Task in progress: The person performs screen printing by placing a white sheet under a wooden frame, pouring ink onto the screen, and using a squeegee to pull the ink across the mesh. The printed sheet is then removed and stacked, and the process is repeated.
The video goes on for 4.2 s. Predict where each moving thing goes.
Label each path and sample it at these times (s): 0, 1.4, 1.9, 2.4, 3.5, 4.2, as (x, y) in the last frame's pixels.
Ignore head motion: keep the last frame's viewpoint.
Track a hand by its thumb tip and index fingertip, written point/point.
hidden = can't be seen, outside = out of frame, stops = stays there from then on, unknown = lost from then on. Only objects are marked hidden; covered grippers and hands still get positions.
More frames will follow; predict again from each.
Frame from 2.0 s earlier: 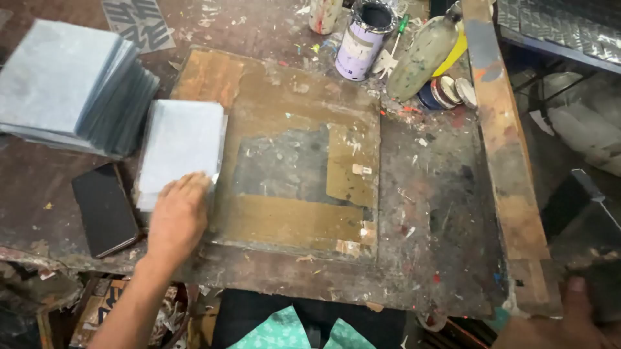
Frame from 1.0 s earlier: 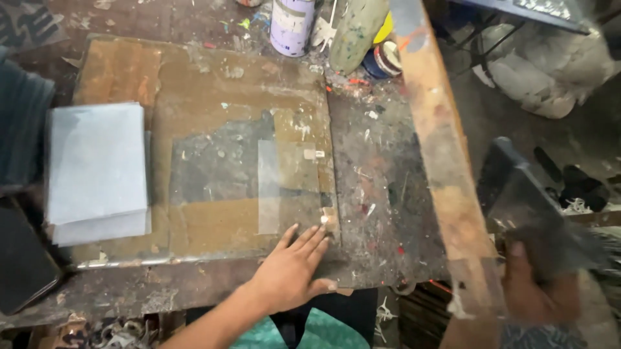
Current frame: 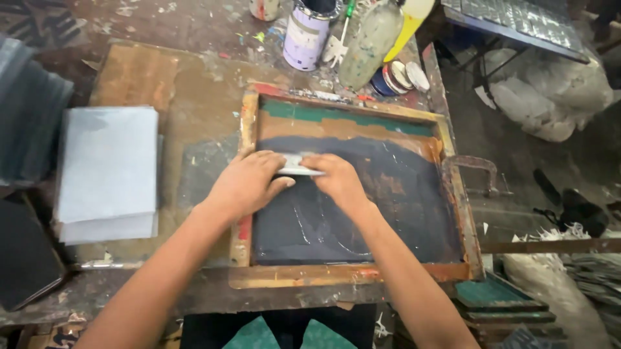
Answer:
wooden screen printing frame: (351, 186) (395, 146) (434, 144) (465, 143) (352, 178) (359, 177)
flat squeegee: (296, 165) (457, 231) (506, 222) (547, 215) (356, 241) (298, 176)
translucent plastic sheet: hidden (338, 207) (122, 54) (71, 38) stops
left hand: (286, 178)/(281, 158) (336, 219)/(339, 215) (136, 159)/(99, 132) (249, 235)/(253, 202) (246, 218)/(242, 201) (287, 195)/(284, 175)
right hand: (315, 181)/(304, 164) (451, 263)/(482, 249) unknown

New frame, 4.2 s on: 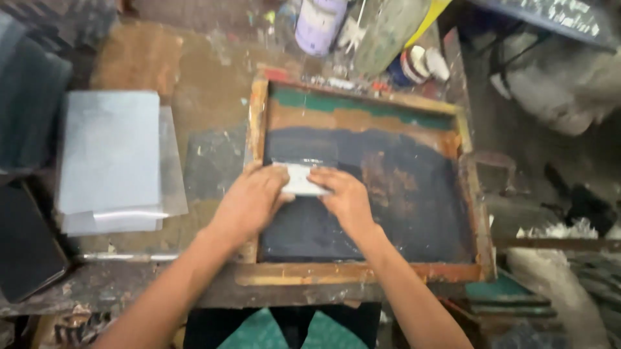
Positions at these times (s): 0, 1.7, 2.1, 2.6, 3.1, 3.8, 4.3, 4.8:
wooden screen printing frame: (364, 182) (475, 136) (462, 151) (454, 180) (465, 196) (347, 188) stops
flat squeegee: (301, 179) (553, 230) (555, 241) (544, 248) (560, 252) (415, 223) (361, 191) (344, 262)
translucent plastic sheet: hidden (145, 50) (25, 26) (25, 26) (25, 26) hidden hidden hidden
translucent plastic sheet: (134, 163) (134, 163) (134, 185) (279, 188) (305, 203) hidden hidden hidden
left hand: (289, 199)/(286, 178) (163, 154)/(134, 131) (180, 223)/(161, 189) (319, 256)/(308, 209) (345, 300)/(336, 243) (230, 207)/(235, 190) (236, 209)/(234, 192) (250, 227)/(228, 204)
right hand: (323, 201)/(311, 180) (567, 276)/(576, 269) (543, 278)/(560, 253) (535, 285)/(546, 269) (536, 286)/(547, 277) (407, 234)/(415, 219) (358, 190)/(360, 191) (365, 283)/(356, 259)

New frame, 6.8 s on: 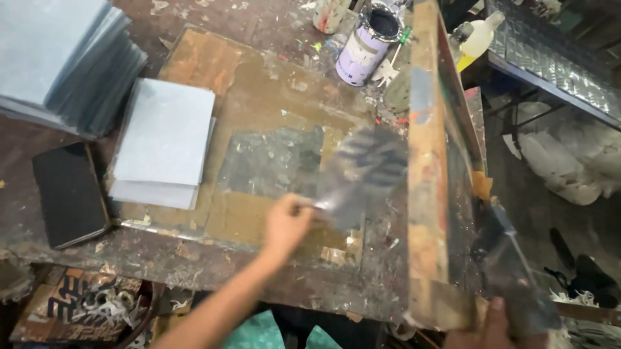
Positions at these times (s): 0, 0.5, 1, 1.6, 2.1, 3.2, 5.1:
wooden screen printing frame: hidden hidden (507, 199) (498, 221) (492, 227) (385, 206) (489, 193)
flat squeegee: hidden hidden (581, 281) (577, 294) (578, 297) (337, 173) (563, 286)
translucent plastic sheet: (361, 174) (188, 25) (188, 25) (188, 25) (188, 25) (188, 25) hidden
translucent plastic sheet: (165, 131) (181, 127) (174, 136) (328, 167) (338, 202) hidden (204, 35)
translucent plastic sheet: hidden hidden hidden (219, 150) (219, 150) (219, 150) (201, 147)
left hand: (308, 210)/(307, 208) (219, 189)/(203, 154) (189, 192)/(199, 175) (354, 232)/(350, 192) (361, 301)/(359, 249) (324, 186)/(324, 167) (254, 185)/(227, 152)

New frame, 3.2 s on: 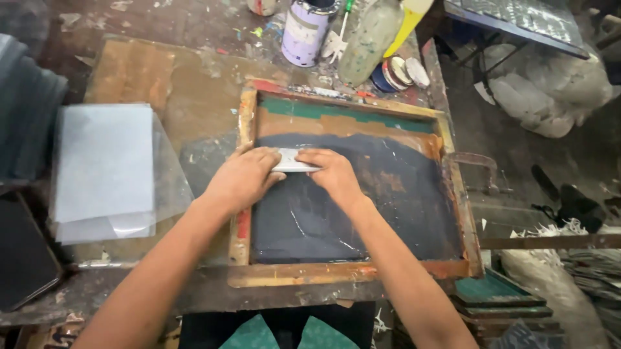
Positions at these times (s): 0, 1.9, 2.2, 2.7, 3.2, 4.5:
wooden screen printing frame: (351, 184) (456, 150) (478, 163) (464, 175) (407, 171) (349, 182)
flat squeegee: (293, 160) (540, 237) (573, 243) (556, 241) (449, 223) (298, 274)
translucent plastic sheet: (136, 173) (117, 169) (281, 202) (295, 157) (300, 204) hidden
left hand: (281, 178)/(277, 157) (197, 197)/(152, 167) (324, 281)/(304, 236) (336, 221)/(324, 178) (314, 257)/(309, 202) (278, 301)/(276, 270)
right hand: (312, 177)/(299, 160) (576, 298)/(592, 270) (549, 285)/(569, 263) (535, 283)/(552, 267) (459, 264)/(469, 248) (326, 293)/(307, 268)

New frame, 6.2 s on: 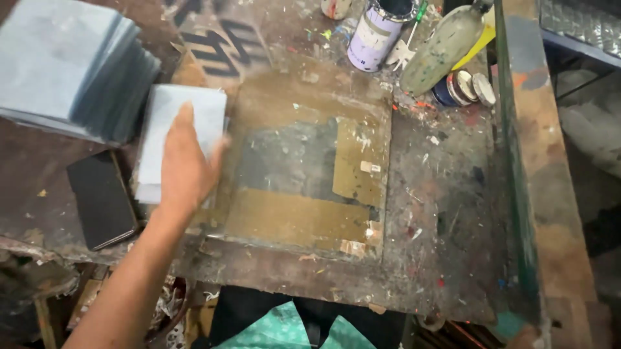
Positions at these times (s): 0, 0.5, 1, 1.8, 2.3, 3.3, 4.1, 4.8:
wooden screen printing frame: hidden hidden (521, 174) (495, 187) (391, 184) (391, 192) (445, 158) (499, 161)
flat squeegee: hidden hidden (614, 251) (588, 256) (390, 249) (329, 265) (504, 247) (594, 266)
translucent plastic sheet: (221, 41) (171, 20) (171, 20) (171, 20) (171, 20) hidden hidden hidden
translucent plastic sheet: hidden (181, 138) (261, 155) (345, 190) hidden hidden (376, 236) (172, 21)
left hand: (222, 145)/(200, 120) (208, 184)/(207, 162) (276, 214)/(284, 188) (359, 279)/(359, 237) (291, 207)/(277, 187) (305, 278)/(302, 241) (399, 236)/(395, 219) (225, 189)/(208, 160)

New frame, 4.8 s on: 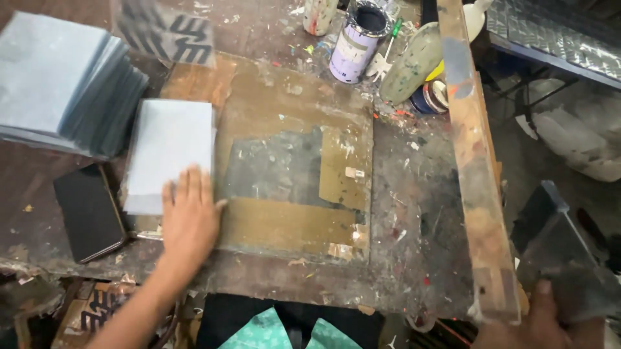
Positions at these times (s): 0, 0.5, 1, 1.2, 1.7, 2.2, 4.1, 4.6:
wooden screen printing frame: (475, 160) (473, 170) (487, 204) (445, 181) (375, 184) (377, 192) hidden (488, 168)
flat squeegee: (565, 252) (560, 248) (575, 253) (516, 230) (352, 250) (328, 169) hidden (576, 241)
translucent plastic sheet: (173, 150) (304, 189) (328, 191) (158, 25) stops
translucent plastic sheet: hidden hidden hidden hidden hidden hidden (172, 150) (296, 187)
left hand: (217, 196)/(200, 169) (332, 248)/(326, 208) (358, 282)/(352, 232) (346, 264)/(339, 226) (274, 208)/(263, 195) (317, 184)/(314, 166) (216, 176)/(195, 151) (328, 244)/(321, 202)
right hand: (546, 285)/(556, 271) (542, 286)/(554, 275) (533, 332)/(542, 328) (491, 280)/(500, 274) (372, 269)/(363, 247) (342, 189)/(334, 170) unknown

